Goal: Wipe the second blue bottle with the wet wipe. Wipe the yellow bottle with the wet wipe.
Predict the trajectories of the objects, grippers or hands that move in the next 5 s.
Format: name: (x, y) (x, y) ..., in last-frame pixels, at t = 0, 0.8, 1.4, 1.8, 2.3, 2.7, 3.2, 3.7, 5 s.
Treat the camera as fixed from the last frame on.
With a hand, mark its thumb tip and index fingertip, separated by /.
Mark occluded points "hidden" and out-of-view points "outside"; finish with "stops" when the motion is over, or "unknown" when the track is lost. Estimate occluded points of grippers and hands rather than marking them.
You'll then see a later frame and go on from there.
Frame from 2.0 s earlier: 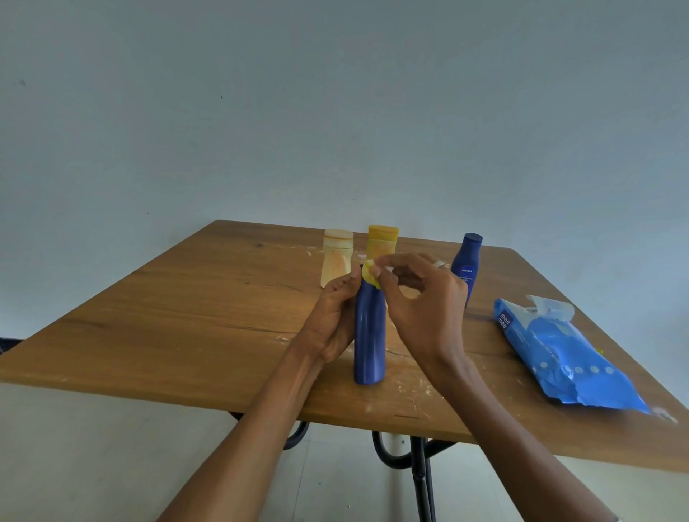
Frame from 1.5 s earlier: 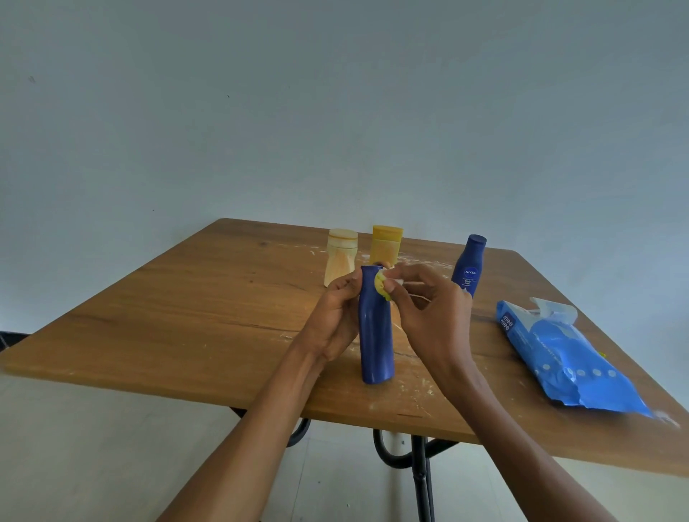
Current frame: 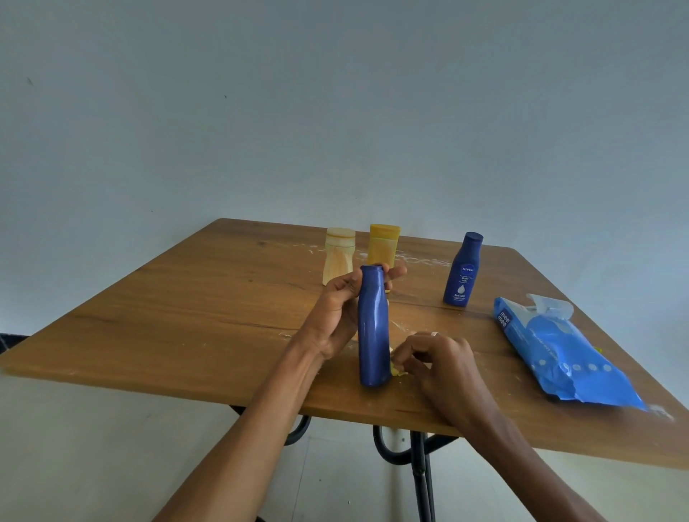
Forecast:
dark blue lotion bottle: (374, 327) (405, 277) (434, 257) (432, 266) (427, 266) stops
yellow lotion bottle: (382, 249) (382, 249) (382, 249) (382, 249) (382, 249) (382, 249) (382, 249) (425, 263) (421, 317)
crumpled yellowish wet wipe: (396, 364) (433, 324) (435, 323) (434, 325) (431, 326) (430, 329) (424, 321) (427, 321) (413, 290)
left hand: (365, 274)/(387, 271) (410, 244)/(402, 227) (446, 230)/(429, 216) (447, 240)/(431, 228) (438, 243)/(427, 223) (441, 235)/(425, 211) (379, 226)/(381, 214) (384, 228)/(377, 219) (401, 277)/(398, 276)
right hand: (399, 358)/(392, 361) (437, 328)/(439, 321) (439, 329)/(441, 321) (437, 330)/(439, 322) (435, 330)/(435, 322) (432, 333)/(433, 324) (428, 325)/(427, 316) (430, 324)/(431, 315) (414, 292)/(423, 282)

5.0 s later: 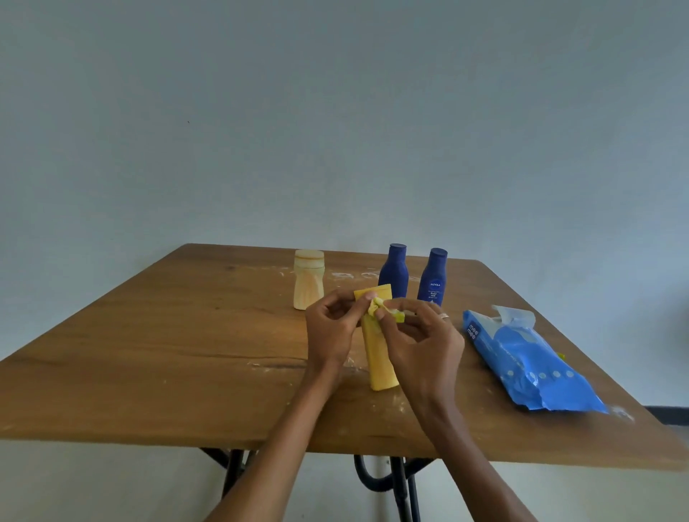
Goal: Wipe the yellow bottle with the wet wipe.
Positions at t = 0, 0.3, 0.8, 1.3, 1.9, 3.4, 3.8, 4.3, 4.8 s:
crumpled yellowish wet wipe: (380, 309) (377, 302) (375, 314) (391, 346) (389, 315) (365, 334) (369, 340) (375, 313) (352, 347)
right hand: (381, 311)/(389, 301) (375, 318)/(382, 295) (380, 331)/(380, 316) (400, 359)/(392, 348) (396, 322)/(390, 309) (372, 346)/(364, 331) (370, 352)/(366, 336) (373, 314)/(374, 300) (363, 362)/(353, 348)

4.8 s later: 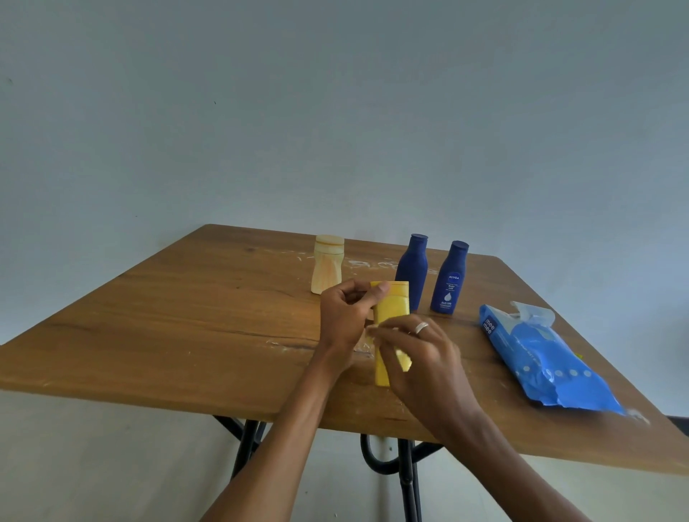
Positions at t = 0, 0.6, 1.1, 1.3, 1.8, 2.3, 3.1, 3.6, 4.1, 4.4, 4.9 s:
yellow lotion bottle: (392, 328) (391, 335) (398, 335) (393, 333) (397, 336) (398, 336) (399, 337) (398, 334) (397, 341) (401, 329) (409, 329)
crumpled yellowish wet wipe: (371, 333) (391, 334) (417, 323) (400, 355) (417, 328) (417, 363) (425, 383) (383, 390) (382, 313) (417, 296) (410, 280)
left hand: (384, 283)/(383, 294) (385, 283)/(383, 294) (386, 283)/(383, 292) (386, 283)/(382, 292) (387, 286)/(386, 295) (389, 286)/(386, 293) (390, 287)/(385, 295) (388, 287)/(383, 295) (388, 286)/(389, 292) (387, 284)/(385, 288) (402, 290)/(398, 284)
right hand: (381, 347)/(372, 333) (392, 340)/(385, 326) (415, 328)/(412, 312) (399, 361)/(392, 347) (417, 332)/(413, 316) (420, 371)/(412, 356) (428, 388)/(418, 377) (383, 409)/(377, 393) (382, 315)/(392, 300) (411, 297)/(418, 281) (425, 285)/(407, 272)

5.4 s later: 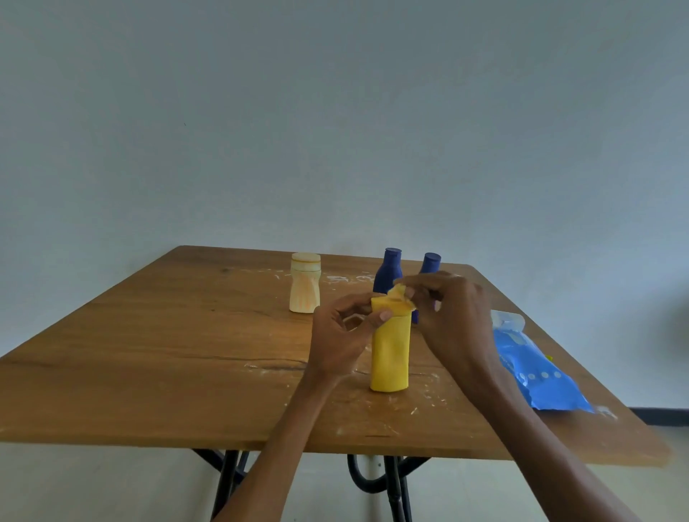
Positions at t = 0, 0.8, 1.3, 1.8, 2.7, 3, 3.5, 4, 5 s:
yellow lotion bottle: (391, 344) (390, 350) (393, 345) (386, 344) (368, 342) (364, 345) stops
crumpled yellowish wet wipe: (397, 293) (379, 304) (416, 303) (410, 386) (385, 315) (356, 319) (352, 312) (357, 305) (378, 310)
left hand: (388, 310)/(382, 292) (393, 316)/(389, 300) (390, 313)/(388, 294) (376, 309)/(371, 294) (350, 288)/(377, 293) (347, 294)/(386, 304) (340, 293)/(382, 295) (343, 297)/(384, 303) (336, 291)/(380, 299)
right hand: (416, 289)/(402, 281) (391, 302)/(377, 293) (418, 299)/(412, 289) (405, 385)/(407, 377) (381, 317)/(386, 300) (361, 326)/(358, 310) (357, 318)/(356, 305) (361, 311)/(362, 298) (382, 312)/(379, 298)

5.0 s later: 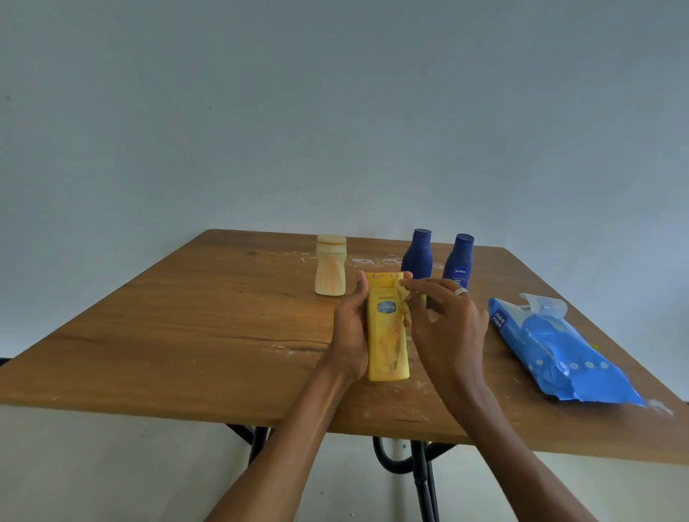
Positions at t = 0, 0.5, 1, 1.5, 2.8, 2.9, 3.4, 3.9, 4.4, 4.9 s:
crumpled yellowish wet wipe: (407, 293) (402, 317) (402, 363) (374, 383) (384, 291) (382, 292) (379, 354) (402, 298) (399, 302) (398, 362)
right hand: (410, 295)/(408, 280) (408, 322)/(403, 309) (409, 372)/(395, 362) (380, 401)/(370, 384) (396, 297)/(388, 282) (394, 295)/(386, 282) (392, 365)/(376, 352) (408, 304)/(404, 288) (406, 306)/(399, 295) (409, 366)/(396, 359)

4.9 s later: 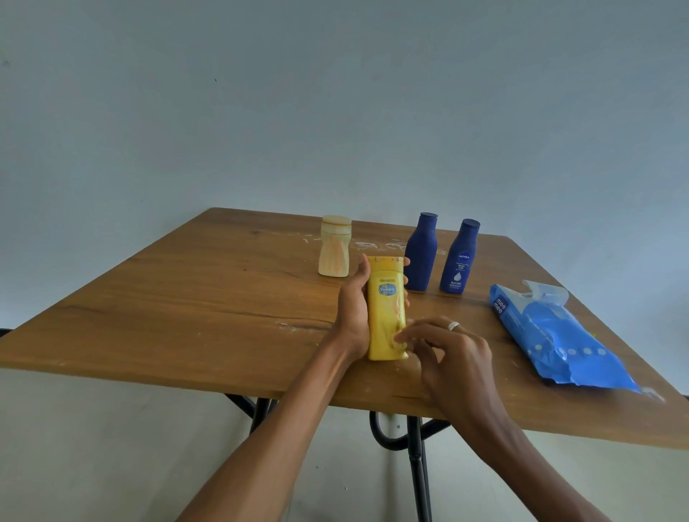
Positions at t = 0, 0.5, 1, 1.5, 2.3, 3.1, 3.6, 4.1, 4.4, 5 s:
yellow lotion bottle: (386, 308) (391, 312) (383, 304) (375, 301) (374, 298) (395, 307) (398, 308) (399, 309) (398, 308) (388, 307)
crumpled yellowish wet wipe: (401, 341) (408, 261) (404, 324) (406, 346) (414, 334) (425, 260) (418, 259) (417, 260) (417, 253) (400, 318)
left hand: (365, 256)/(409, 269) (372, 258)/(414, 280) (357, 256)/(401, 265) (347, 256)/(388, 261) (343, 256)/(384, 256) (394, 256)/(420, 281) (404, 262)/(425, 283) (415, 268)/(428, 283) (390, 254)/(404, 280) (368, 259)/(382, 283)
right hand: (411, 345)/(399, 339) (415, 264)/(411, 250) (410, 329)/(403, 317) (396, 352)/(399, 339) (413, 339)/(414, 328) (430, 253)/(426, 243) (427, 250)/(416, 246) (424, 248)/(409, 253) (423, 247)/(412, 246) (401, 313)/(401, 302)

